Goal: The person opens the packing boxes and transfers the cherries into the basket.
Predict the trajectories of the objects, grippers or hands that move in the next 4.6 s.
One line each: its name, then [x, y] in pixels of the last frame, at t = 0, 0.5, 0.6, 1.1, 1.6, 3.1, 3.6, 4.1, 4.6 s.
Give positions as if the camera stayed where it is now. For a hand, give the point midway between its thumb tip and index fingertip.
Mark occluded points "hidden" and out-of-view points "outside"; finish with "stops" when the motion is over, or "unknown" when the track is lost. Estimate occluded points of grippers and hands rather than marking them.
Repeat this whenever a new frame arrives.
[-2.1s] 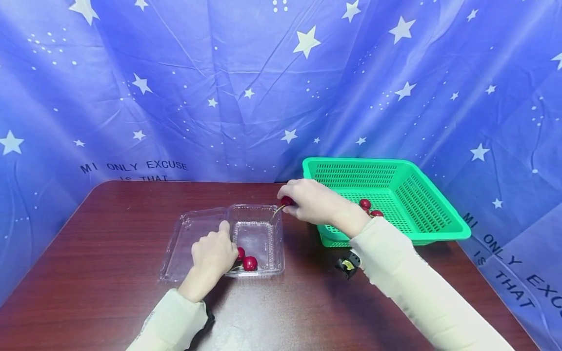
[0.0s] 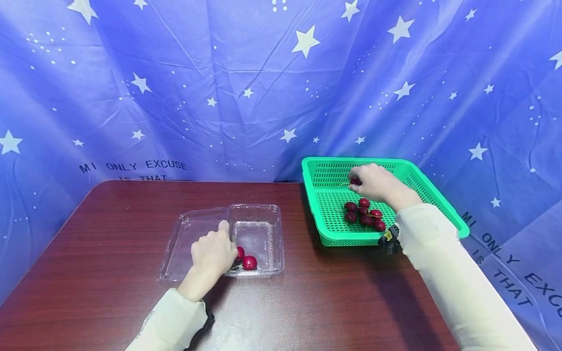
red cherry with stem: [355, 180] [357, 185] [359, 187] [362, 194] [359, 202] [355, 211] stops
right hand: [356, 185] [360, 191] [362, 193] [366, 202] [363, 206] [363, 204] [358, 194] [351, 182] [326, 176]

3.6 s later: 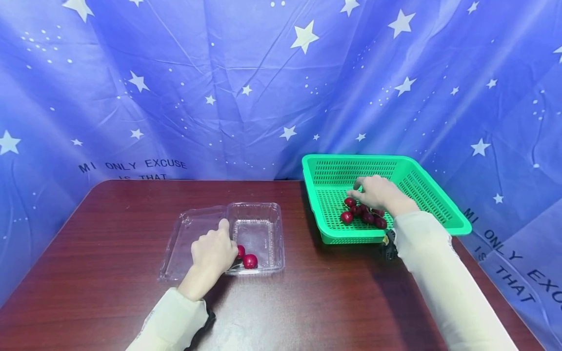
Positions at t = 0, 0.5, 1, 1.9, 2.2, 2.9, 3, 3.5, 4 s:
right hand: [359, 192] [351, 179] [326, 174] [264, 228] [261, 247] [259, 264] [258, 264] [260, 256] [263, 255]

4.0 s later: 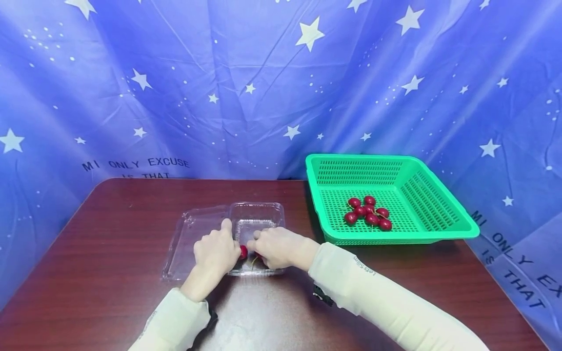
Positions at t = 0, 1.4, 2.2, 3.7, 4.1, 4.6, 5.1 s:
red cherry with stem: [257, 254] [261, 248] [266, 220] [319, 178] [338, 172] [358, 170] [370, 177]
right hand: [266, 256] [269, 251] [273, 225] [322, 182] [340, 176] [361, 173] [374, 180]

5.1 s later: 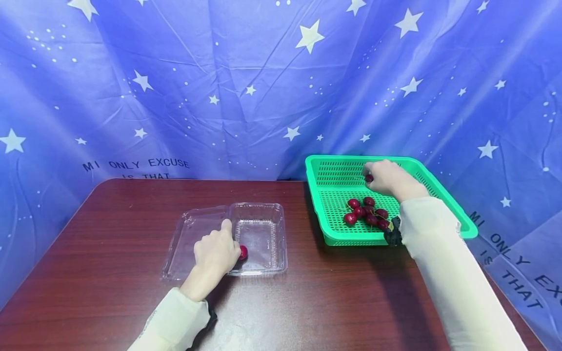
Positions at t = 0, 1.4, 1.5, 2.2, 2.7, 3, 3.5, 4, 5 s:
red cherry with stem: [369, 177] [364, 196] [364, 196] [362, 201] stops
right hand: [373, 181] [370, 200] [370, 200] [372, 200] [373, 201] [374, 199] [371, 191] [366, 187] [339, 170]

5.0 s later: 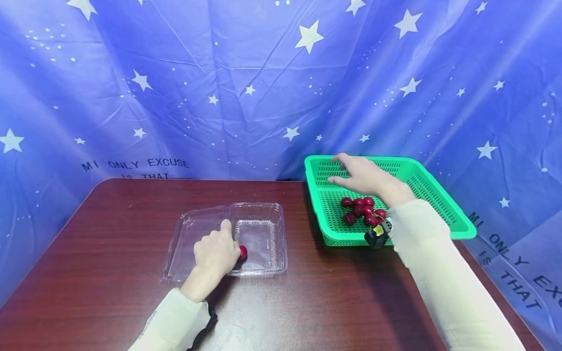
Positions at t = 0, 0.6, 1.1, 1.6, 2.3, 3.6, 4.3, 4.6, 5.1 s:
right hand: [338, 170] [296, 187] [276, 204] [259, 228] [248, 246] [245, 253] [246, 250] [248, 248] [259, 246]

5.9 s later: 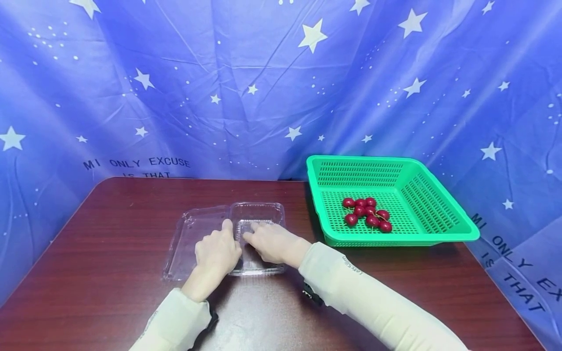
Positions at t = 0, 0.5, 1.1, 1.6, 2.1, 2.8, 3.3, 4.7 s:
red cherry with stem: hidden hidden [265, 214] [277, 196] [294, 187] [319, 188] [335, 191] [357, 198]
right hand: [261, 245] [266, 237] [274, 219] [281, 200] [295, 192] [320, 191] [337, 194] [359, 202]

